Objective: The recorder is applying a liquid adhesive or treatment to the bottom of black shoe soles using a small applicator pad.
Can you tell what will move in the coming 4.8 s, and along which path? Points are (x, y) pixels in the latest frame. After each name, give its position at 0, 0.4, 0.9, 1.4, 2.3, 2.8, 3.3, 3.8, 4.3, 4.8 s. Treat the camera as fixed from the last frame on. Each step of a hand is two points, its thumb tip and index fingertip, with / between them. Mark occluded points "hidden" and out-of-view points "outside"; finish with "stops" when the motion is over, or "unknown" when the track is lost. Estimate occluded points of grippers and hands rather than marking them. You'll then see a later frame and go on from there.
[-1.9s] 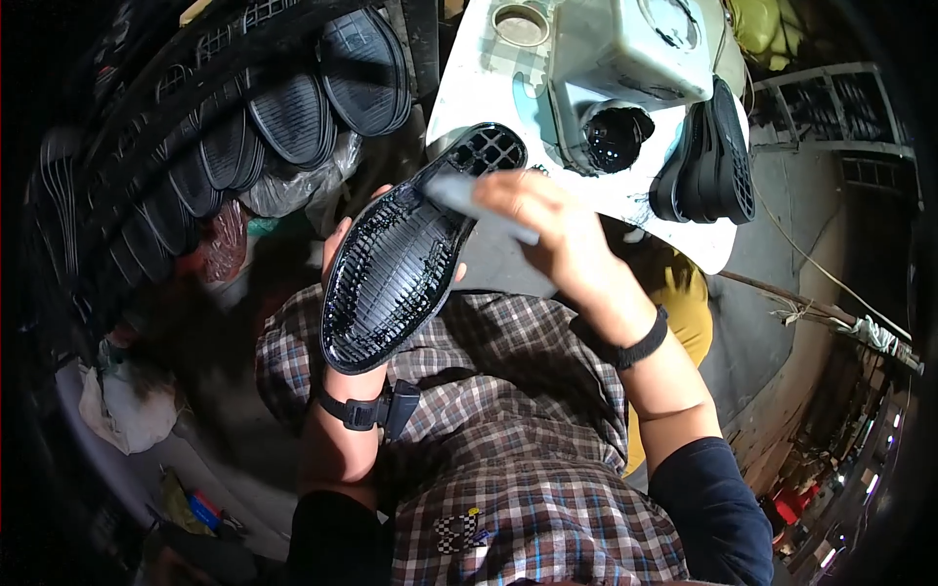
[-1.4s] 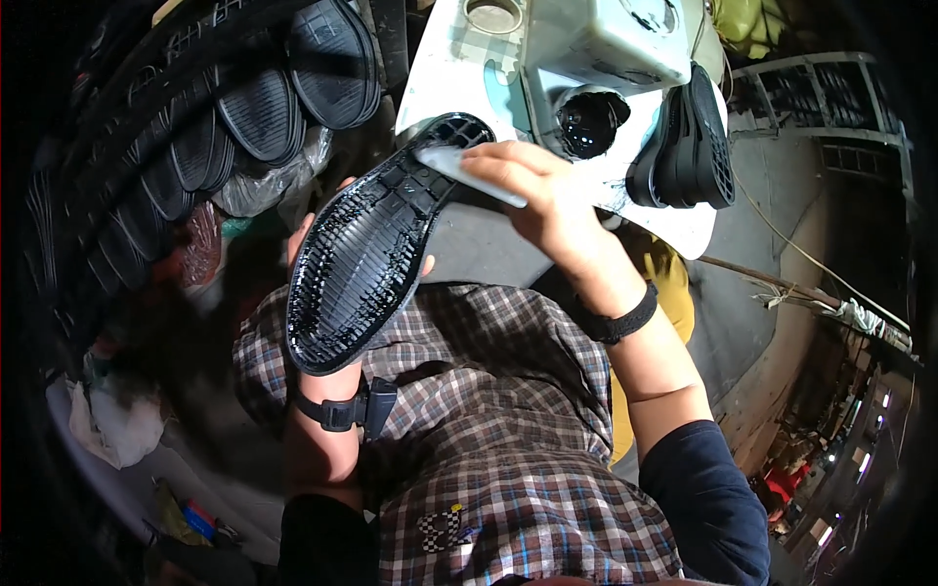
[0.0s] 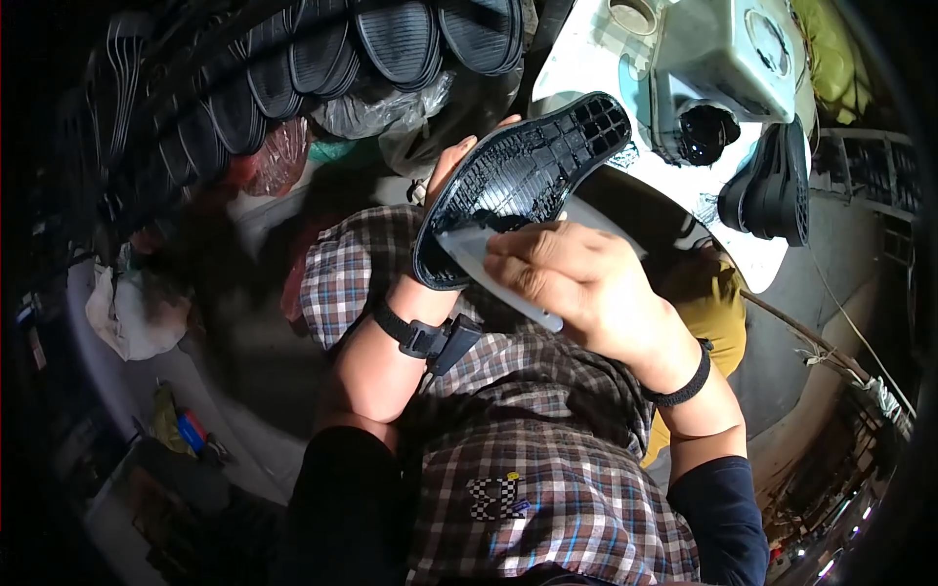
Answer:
translucent-handled applicator brush: (484, 264) (597, 256) (679, 282) (698, 309) (703, 294) (702, 305) (728, 317) (742, 321) (745, 314) (754, 300)
black shoe sole: (516, 179) (517, 204) (605, 233) (608, 152) (601, 59) (544, 26) (741, 107) (785, 138) (741, 137) (751, 139)
left hand: (469, 140)/(528, 124) (457, 134)/(537, 129) (516, 188)/(588, 202) (557, 93)/(604, 108) (586, 147)/(529, 74) (551, 89)/(490, 53) (653, 176)/(626, 99) (746, 177)/(719, 125) (711, 181)/(670, 137) (700, 197)/(693, 134)
right hand: (533, 294)/(502, 267) (634, 279)/(628, 259) (710, 300)/(676, 260) (719, 332)/(708, 306) (718, 320)/(705, 293) (720, 331)/(710, 313) (735, 337)/(728, 321) (748, 343)/(743, 325) (749, 335)/(743, 320) (760, 321)/(756, 306)

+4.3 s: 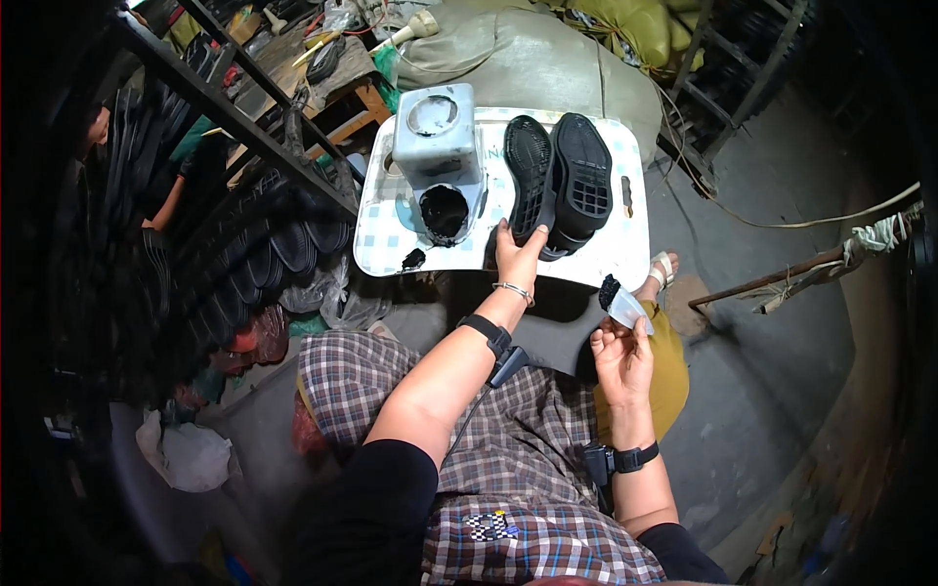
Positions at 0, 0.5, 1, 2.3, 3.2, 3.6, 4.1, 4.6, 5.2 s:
translucent-handled applicator brush: (624, 305) (627, 287) (631, 201) (574, 273) (514, 208) (478, 207) (443, 254) (417, 251) (411, 268)
black shoe sole: (583, 170) (583, 170) (579, 172) (452, 360) (370, 296) (389, 296) (396, 296) stops
stack of black shoe soles: (566, 234) (566, 234) (566, 231) hidden (570, 206) stops
left hand: (537, 227)/(500, 218) (531, 246)/(487, 206) (578, 273)/(545, 227) (507, 413)/(466, 361) (365, 314)/(391, 308) (383, 320)/(406, 314) (386, 327)/(409, 319) stops
right hand: (644, 319)/(627, 311) (650, 299)/(634, 290) (649, 216)/(632, 200) (585, 292)/(560, 277) (524, 216)/(526, 213) (491, 209)/(493, 200) (457, 234)/(461, 234) (426, 236)/(430, 235) (418, 247)/(424, 247)

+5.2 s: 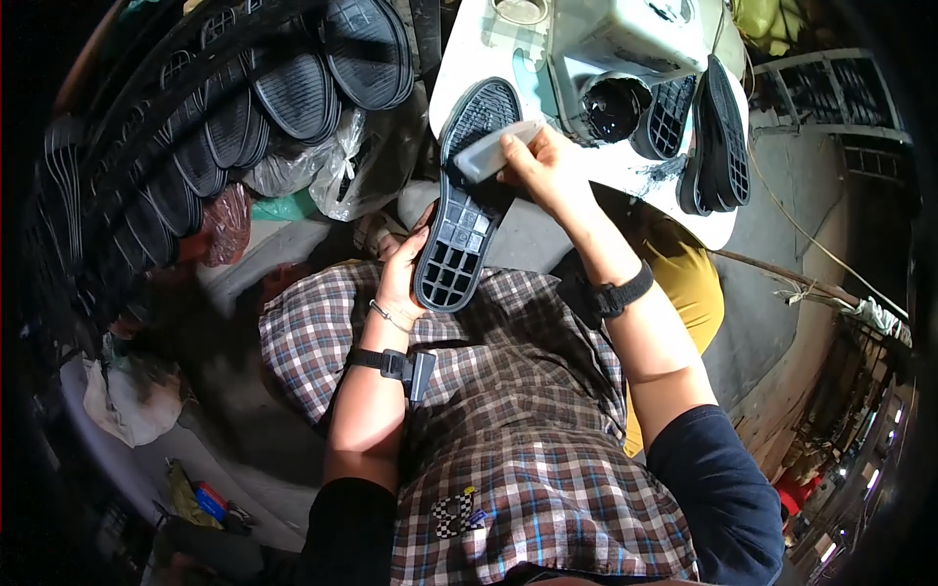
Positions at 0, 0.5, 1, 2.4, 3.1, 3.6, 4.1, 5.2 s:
translucent-handled applicator brush: (485, 154) (630, 120) (507, 140) (490, 193) (481, 235) (481, 270) (475, 187) (481, 140)
black shoe sole: (467, 198) (468, 191) (468, 191) (469, 190) (469, 184) (473, 186) (463, 211) (477, 218)
left hand: (422, 229)/(446, 207) (399, 214)/(448, 201) (396, 210)/(444, 197) (397, 209)/(453, 202) (402, 205)/(452, 192) (406, 198)/(454, 193) (419, 235)/(450, 213) (432, 242)/(474, 222)
right hand: (509, 130)/(507, 129) (651, 117)/(654, 108) (530, 127)/(524, 123) (513, 186)/(513, 173) (497, 234)/(494, 218) (492, 253)/(484, 242) (534, 207)/(489, 188) (526, 157)/(493, 132)

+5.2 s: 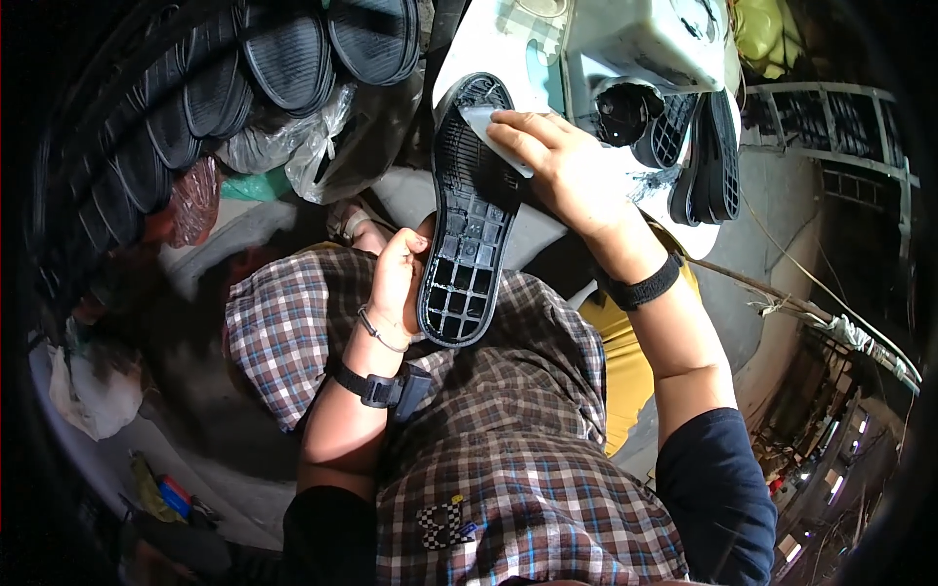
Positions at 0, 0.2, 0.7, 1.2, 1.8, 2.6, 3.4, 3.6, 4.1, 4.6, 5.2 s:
translucent-handled applicator brush: (487, 129) (485, 119) (489, 117) (492, 89) (658, 136) (519, 190) (381, 242) (457, 162) (442, 172) (476, 147) (511, 111)
black shoe sole: (471, 211) (470, 207) (471, 208) (475, 211) (370, 170) (378, 195) (392, 200) (397, 211) (384, 212) stops
left hand: (421, 233)/(467, 215) (422, 226)/(480, 216) (427, 213)/(489, 217) (435, 216)/(492, 221) (394, 215)/(413, 147) (301, 142)/(398, 115) (323, 166)/(394, 132) (326, 173)/(399, 134) (310, 179)/(375, 141) stops
right hand: (531, 151)/(500, 122) (520, 144)/(493, 114) (526, 140)/(500, 113) (516, 112)/(510, 98) (668, 141)/(668, 134) (577, 213)/(569, 192) (444, 259)/(415, 229) (503, 198)/(481, 164) (491, 201)/(465, 167) (518, 177)/(492, 144) (537, 130)/(523, 111)

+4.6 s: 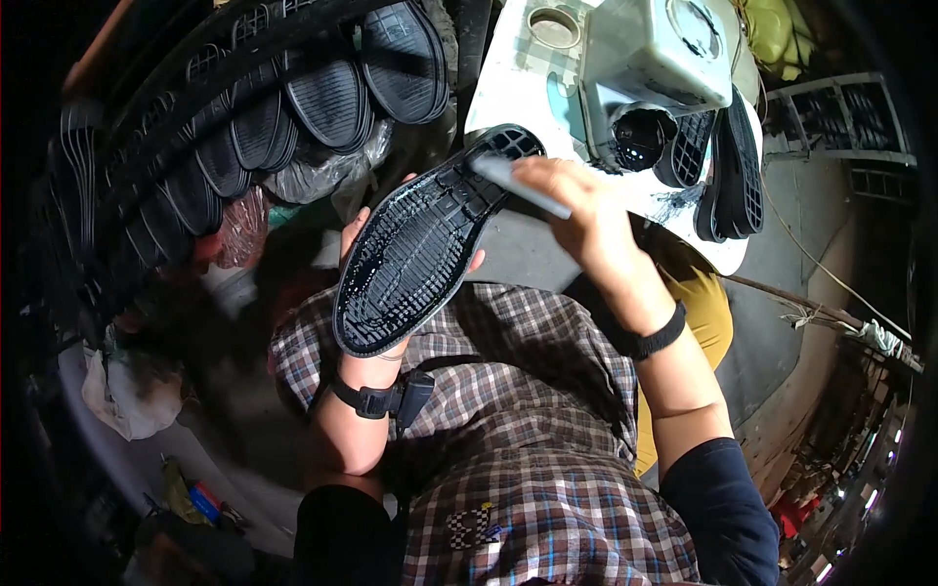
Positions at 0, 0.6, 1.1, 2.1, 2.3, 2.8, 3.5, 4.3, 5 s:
translucent-handled applicator brush: (509, 179) (539, 143) (494, 193) (452, 241) (498, 195) (577, 163) (625, 226) (741, 319) (735, 304)
black shoe sole: (428, 239) (433, 237) (438, 245) (433, 250) (439, 247) (455, 257) (478, 285) (730, 202) (718, 125)
left hand: (361, 210)/(419, 178) (361, 208)/(423, 176) (383, 205)/(448, 177) (382, 209)/(438, 195) (385, 209)/(446, 191) (393, 216)/(452, 181) (389, 227)/(470, 218) (709, 150)/(717, 173) (663, 191)/(669, 124)
right hand: (549, 205)/(523, 175) (564, 160)/(550, 143) (543, 222)/(512, 194) (506, 265)/(479, 244) (545, 224)/(512, 193) (599, 181)/(583, 161) (654, 235)/(632, 214) (755, 336)/(747, 313) (746, 315)/(739, 303)

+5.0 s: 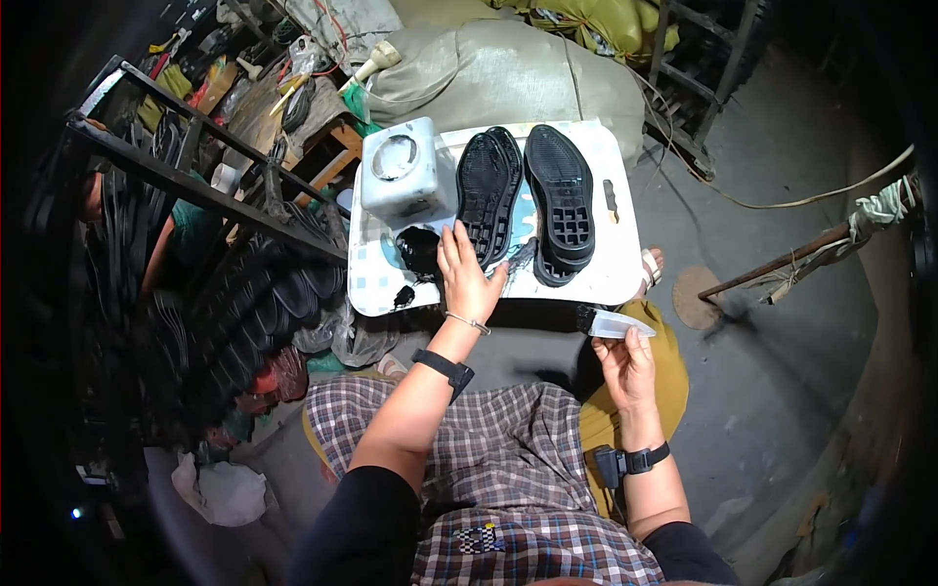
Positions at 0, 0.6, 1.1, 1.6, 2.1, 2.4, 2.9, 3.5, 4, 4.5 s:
translucent-handled applicator brush: (614, 324) (604, 329) (616, 323) (615, 318) (627, 307) (563, 302) (443, 253) (477, 253) (403, 269) (398, 297)
black shoe sole: (561, 192) (561, 192) (561, 192) (557, 184) (477, 258) (348, 334) (386, 333) stops
left hand: (501, 266)/(456, 222) (503, 246)/(459, 209) (556, 237)/(532, 210) (568, 210)/(551, 204) (484, 312)/(484, 274) (363, 361)/(367, 329) (391, 366)/(397, 335) (393, 373)/(394, 333) (392, 379)/(393, 337) (390, 380)/(393, 339)
right hand: (636, 328)/(622, 320) (629, 332)/(617, 326) (634, 330)/(626, 316) (637, 326)/(628, 311) (646, 321)/(631, 301) (583, 307)/(577, 298) (447, 255)/(447, 246) (475, 252)/(479, 241) (405, 267)/(412, 259) (399, 288)/(405, 285)

